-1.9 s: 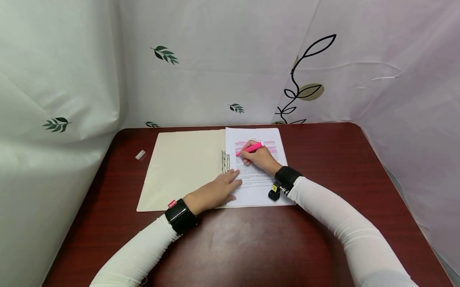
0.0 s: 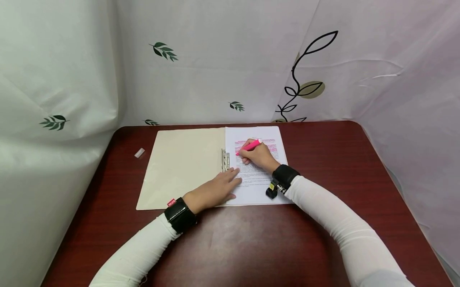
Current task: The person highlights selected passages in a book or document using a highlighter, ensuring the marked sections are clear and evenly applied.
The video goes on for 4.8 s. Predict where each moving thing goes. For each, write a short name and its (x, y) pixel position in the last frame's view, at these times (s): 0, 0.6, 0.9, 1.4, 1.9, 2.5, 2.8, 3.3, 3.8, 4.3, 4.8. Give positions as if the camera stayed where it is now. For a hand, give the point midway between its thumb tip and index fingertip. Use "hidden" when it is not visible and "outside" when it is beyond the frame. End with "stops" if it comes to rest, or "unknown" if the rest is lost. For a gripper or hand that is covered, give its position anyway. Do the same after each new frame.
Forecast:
pink highlighter: (250, 147) (250, 147) (251, 146) (252, 146) (253, 146) (254, 146) (256, 146) (257, 146) stops
right hand: (238, 153) (238, 152) (238, 152) (240, 152) (241, 152) (242, 152) (243, 152) (244, 152) stops

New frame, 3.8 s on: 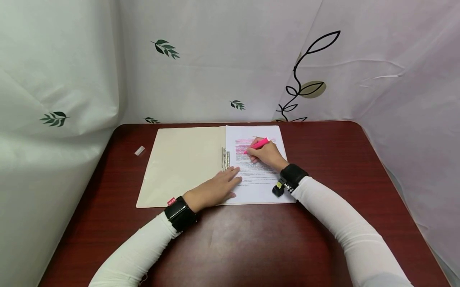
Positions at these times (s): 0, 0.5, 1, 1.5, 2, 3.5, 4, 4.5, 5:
pink highlighter: (259, 145) (260, 145) (261, 145) (262, 144) (264, 144) (269, 144) (271, 144) (273, 144) (275, 144)
right hand: (246, 151) (247, 151) (248, 151) (249, 151) (251, 151) (257, 150) (258, 150) (260, 150) (262, 150)

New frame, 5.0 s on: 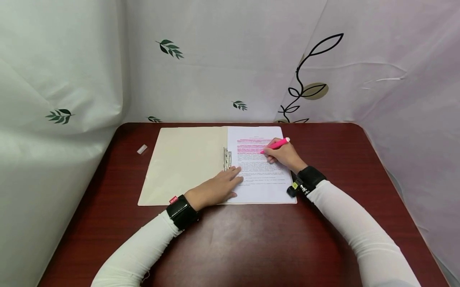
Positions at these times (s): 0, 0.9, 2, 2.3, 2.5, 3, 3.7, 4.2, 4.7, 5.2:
pink highlighter: (277, 145) (279, 145) (282, 145) (284, 146) (284, 146) (286, 146) (289, 147) (291, 146) (293, 146) (295, 147)
right hand: (263, 151) (266, 151) (270, 151) (271, 151) (271, 151) (273, 152) (276, 151) (277, 151) (279, 151) (282, 152)

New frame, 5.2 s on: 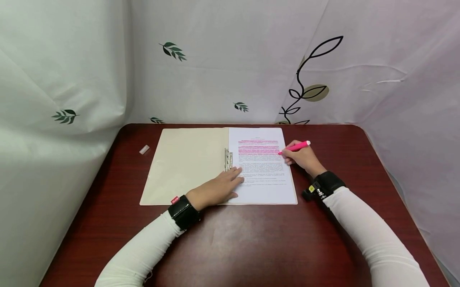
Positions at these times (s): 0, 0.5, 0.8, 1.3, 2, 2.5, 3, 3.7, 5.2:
pink highlighter: (296, 147) (297, 147) (299, 148) (293, 142) (262, 145) (254, 148) (253, 148) (252, 149) (257, 148)
right hand: (283, 152) (284, 152) (284, 151) (277, 145) (249, 149) (241, 153) (240, 153) (241, 154) (244, 154)

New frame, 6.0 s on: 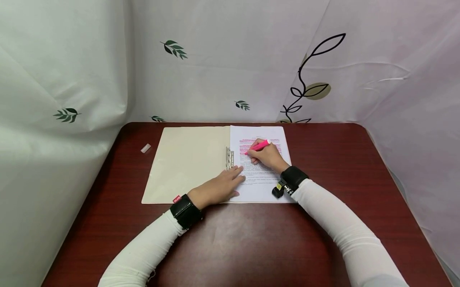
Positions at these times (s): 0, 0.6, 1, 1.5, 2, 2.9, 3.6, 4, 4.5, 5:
pink highlighter: (259, 147) (260, 147) (260, 147) (262, 147) (263, 146) (264, 146) (267, 146) stops
right hand: (247, 152) (247, 152) (248, 152) (249, 152) (250, 152) (252, 152) (255, 152) stops

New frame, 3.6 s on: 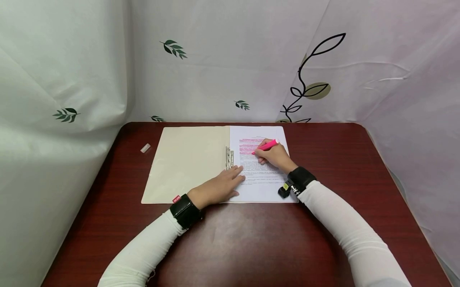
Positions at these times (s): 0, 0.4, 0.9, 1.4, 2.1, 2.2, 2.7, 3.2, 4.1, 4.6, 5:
pink highlighter: (267, 146) (267, 146) (268, 146) (269, 146) (271, 146) (271, 146) (273, 146) (273, 146) (275, 146) stops
right hand: (254, 152) (254, 152) (255, 152) (256, 152) (258, 152) (258, 152) (259, 152) (260, 152) (262, 152) stops

